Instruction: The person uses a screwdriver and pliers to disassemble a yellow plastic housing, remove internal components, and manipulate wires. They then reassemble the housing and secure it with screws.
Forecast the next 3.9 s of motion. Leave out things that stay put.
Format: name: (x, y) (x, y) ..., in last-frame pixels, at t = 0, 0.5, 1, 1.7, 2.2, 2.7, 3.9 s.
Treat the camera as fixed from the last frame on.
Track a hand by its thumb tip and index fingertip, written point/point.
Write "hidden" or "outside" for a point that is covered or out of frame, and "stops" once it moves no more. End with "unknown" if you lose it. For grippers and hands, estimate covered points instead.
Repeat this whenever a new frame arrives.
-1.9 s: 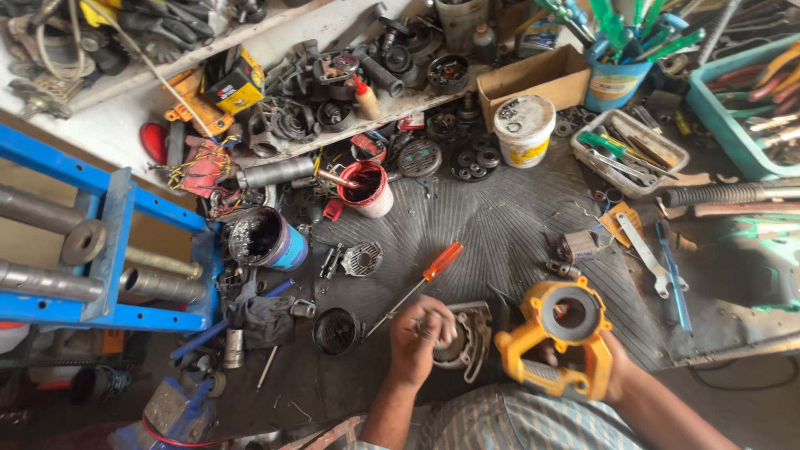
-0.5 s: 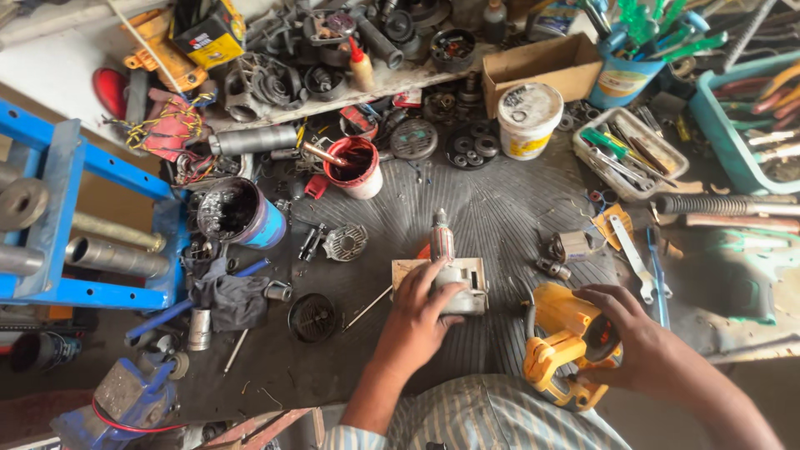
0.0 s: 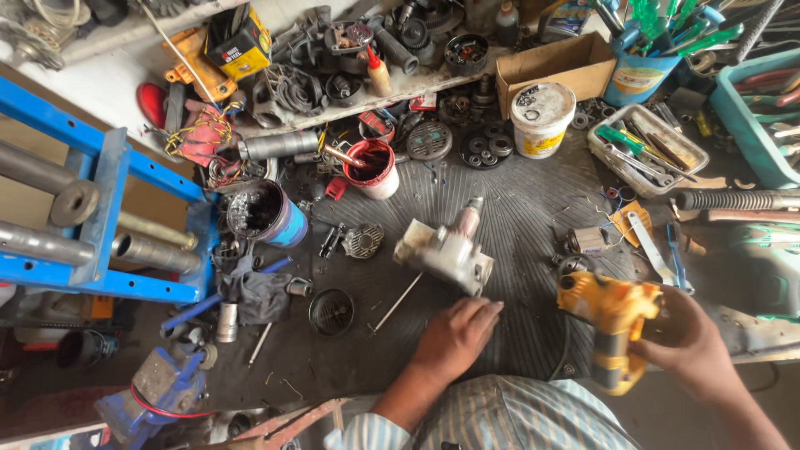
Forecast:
yellow plastic motor housing: (609, 315) (633, 325) (590, 331) (557, 328) (477, 312) (478, 335) (470, 333)
yellow plastic handle cover: (621, 356) (690, 342) (643, 343) (590, 341) (433, 319) (452, 325) (438, 355)
metal gear case with armature: (448, 250) (448, 250) (448, 250) (470, 229) (486, 205) stops
dark grey plastic baffle ring: hidden hidden hidden hidden (492, 312) (487, 333) (517, 336)
left hand: (498, 319)/(499, 302) (498, 329)/(500, 317) (334, 319)/(327, 310) (484, 276)/(445, 212) (440, 270)/(447, 252) (460, 322)/(448, 296) (433, 315)/(438, 301)
right hand: (622, 340)/(638, 280) (659, 322)/(631, 301) (623, 335)/(591, 339) (582, 335)/(570, 317) (536, 333)/(527, 313) (475, 359)/(497, 332) (528, 338)/(534, 316)

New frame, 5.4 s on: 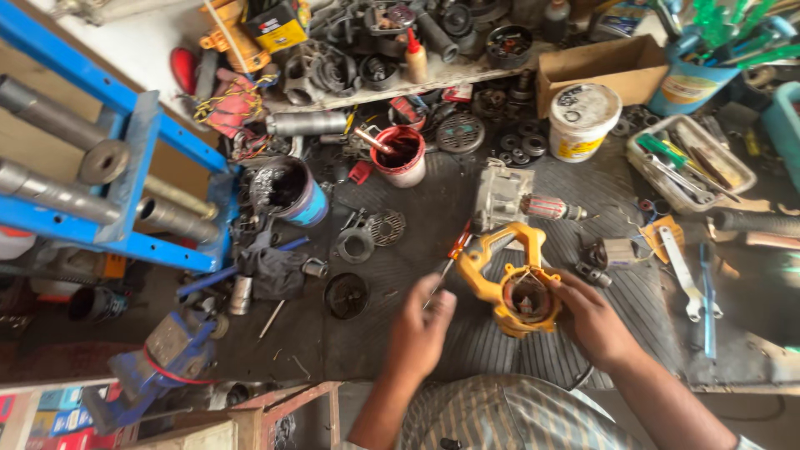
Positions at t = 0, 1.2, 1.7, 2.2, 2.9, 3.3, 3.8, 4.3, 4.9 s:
yellow plastic motor housing: (516, 288) (531, 336) (529, 337) (509, 321) (513, 330) (511, 330) (497, 346) (501, 346) (511, 346)
yellow plastic handle cover: (490, 246) (544, 284) (552, 317) (556, 366) (594, 218) (537, 260) (531, 254) stops
black trigger switch with wires: hidden hidden hidden hidden (517, 283) (518, 284) (504, 305) (501, 304) (511, 306)
left hand: (451, 299)/(437, 276) (526, 381)/(510, 290) (533, 376)/(513, 283) (520, 369)/(514, 314) (510, 384)/(506, 318) (505, 383)/(504, 319) (425, 335)/(443, 314) (497, 326)/(482, 295) (504, 323)/(493, 304)
right hand: (557, 278)/(539, 267) (585, 320)/(580, 289) (546, 312)/(521, 280) (556, 341)/(538, 315) (616, 231)/(619, 225) (589, 287)/(580, 274) (555, 358)/(544, 321) (554, 360)/(543, 322) (551, 358)/(542, 314)

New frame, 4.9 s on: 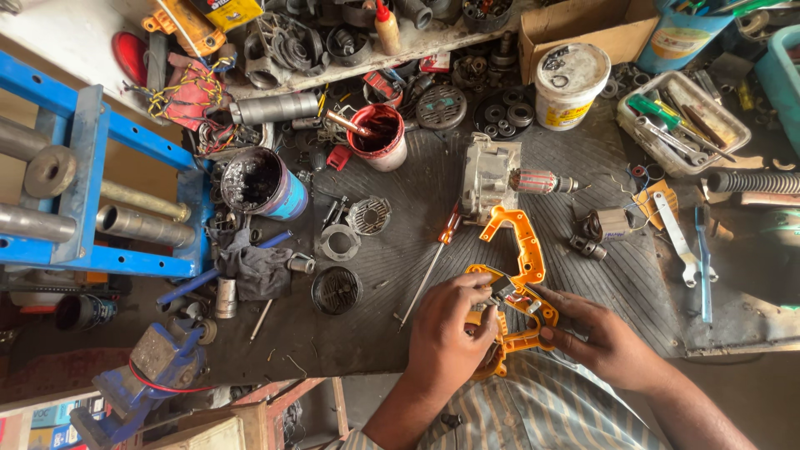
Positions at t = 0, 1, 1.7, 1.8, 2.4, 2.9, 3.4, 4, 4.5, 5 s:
yellow plastic motor housing: (505, 330) (489, 338) (501, 325) (502, 326) (490, 330) (486, 325) (488, 328) (483, 326) (494, 319) (500, 312)
black trigger switch with wires: (502, 289) (503, 268) (539, 255) (540, 256) (551, 263) (570, 269) (553, 266) (555, 253) stops
left hand: (496, 309)/(485, 291) (489, 268)/(481, 252) (492, 319)/(480, 310) (493, 317)/(478, 314) (459, 285)/(457, 290) (424, 298)/(415, 280) (444, 303)/(442, 286) (453, 310)/(442, 286) (456, 312)/(451, 287) (474, 315)/(471, 284)
right hand: (547, 337)/(534, 292) (518, 295)/(509, 251) (551, 265)/(531, 249) (554, 268)/(535, 251) (563, 277)/(544, 259) (582, 283)/(566, 260) (553, 279)/(551, 244) outside unknown

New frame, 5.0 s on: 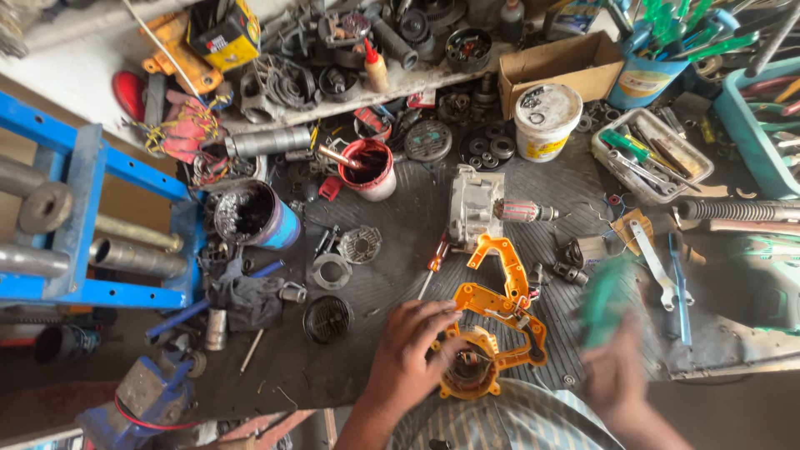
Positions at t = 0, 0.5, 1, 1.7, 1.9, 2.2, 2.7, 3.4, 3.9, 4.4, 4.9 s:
yellow plastic motor housing: (482, 344) (500, 317) (500, 306) (487, 347) (485, 351) (484, 348) (484, 350) (485, 352) (487, 352) (490, 351) (490, 342)
green-handled pliers: (605, 304) (400, 321) (426, 304) (460, 288) (465, 292) (468, 292) (462, 304) (463, 313) (461, 326) (467, 331) (448, 363)
black trigger switch with wires: (535, 278) (534, 281) (534, 271) (531, 298) stops
left hand: (458, 347)/(453, 316) (426, 331)/(417, 301) (409, 317)/(413, 293) (441, 296)/(455, 266) (447, 298)/(461, 268) (450, 295)/(464, 271) (443, 308)/(452, 280) (442, 319)/(443, 303) (441, 334)/(433, 318) (462, 344)/(439, 320) (447, 385)/(432, 370)
right hand: (594, 326)/(591, 305) (529, 284)/(527, 266) (528, 277)/(523, 265) (536, 310)/(531, 300) (537, 314)/(531, 305) (532, 310)/(529, 304) (526, 311)/(524, 301) (522, 316)/(524, 306) (520, 320)/(522, 313) (518, 319)/(520, 312) (525, 315)/(522, 308)

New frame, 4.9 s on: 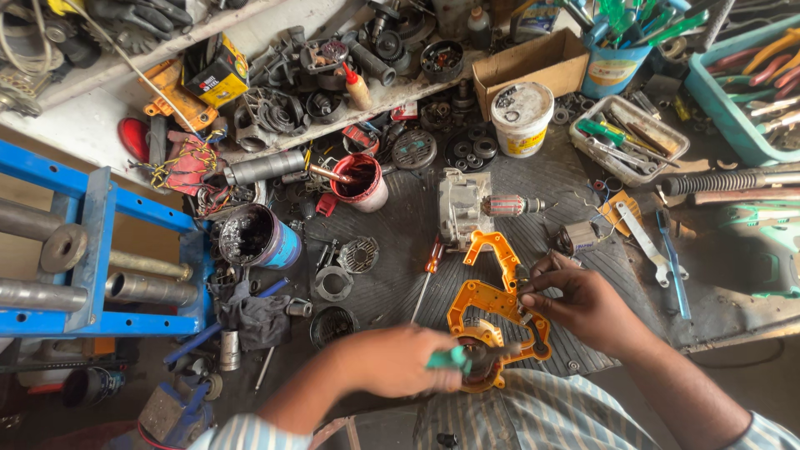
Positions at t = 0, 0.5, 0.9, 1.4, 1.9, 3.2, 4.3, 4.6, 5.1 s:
yellow plastic motor housing: (492, 335) (488, 343) (489, 343) (493, 344) (501, 311) (490, 341) (487, 343) (489, 337) (495, 335)
green-handled pliers: (452, 359) (458, 319) (464, 318) (471, 341) (452, 320) (471, 286) (464, 289) (451, 307) (472, 312)
black trigger switch with wires: (526, 285) (523, 287) (522, 286) (524, 284) (539, 267) (533, 274) (526, 275) (543, 278) (551, 284)
left hand: (452, 380)/(438, 368) (440, 334)/(446, 294) (442, 335)/(449, 286) (448, 333)/(446, 325) (438, 331)/(436, 311) (451, 285)/(460, 261) (441, 290)/(448, 269) (437, 318)/(439, 289) (450, 311)/(449, 296)
right hand: (523, 304)/(520, 299) (519, 305)/(521, 299) (517, 307)/(519, 301) (520, 301)/(520, 289) (539, 268)/(534, 263) (532, 287)/(531, 270) (535, 286)/(528, 265) (557, 296)/(541, 263) (559, 304)/(555, 291)

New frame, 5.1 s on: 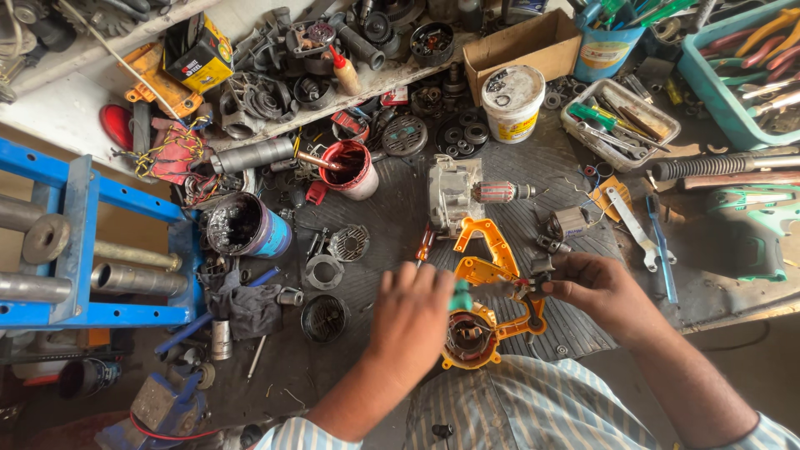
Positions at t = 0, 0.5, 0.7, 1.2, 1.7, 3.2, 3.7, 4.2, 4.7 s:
yellow plastic motor housing: (485, 320) (481, 312) (480, 324) (478, 326) (483, 320) (497, 321) (482, 271) (498, 332) (499, 331)
orange-handled screwdriver: (422, 255) (422, 255) (388, 263) (394, 262) (225, 284) (494, 287) (515, 308) (500, 288) (498, 283)
green-handled pliers: (460, 297) (389, 282) (382, 283) stops
black trigger switch with wires: (541, 269) (550, 272) (549, 287) (539, 293) (529, 289) (523, 289) (524, 280) stops
left hand: (439, 297)/(439, 282) (397, 297)/(381, 273) (419, 288)/(405, 279) (372, 308)/(375, 299) (261, 269)/(193, 261) (504, 299)/(463, 269) (527, 312)/(514, 279) (521, 297)/(495, 257) (521, 295)/(490, 249)
right hand: (549, 289)/(545, 276) (553, 292)/(544, 255) (539, 306)/(537, 264) (526, 308)/(534, 264) (517, 303)/(522, 269) (513, 303)/(515, 264) (514, 309)/(515, 264) (516, 304)/(514, 262) (516, 302)/(515, 260)

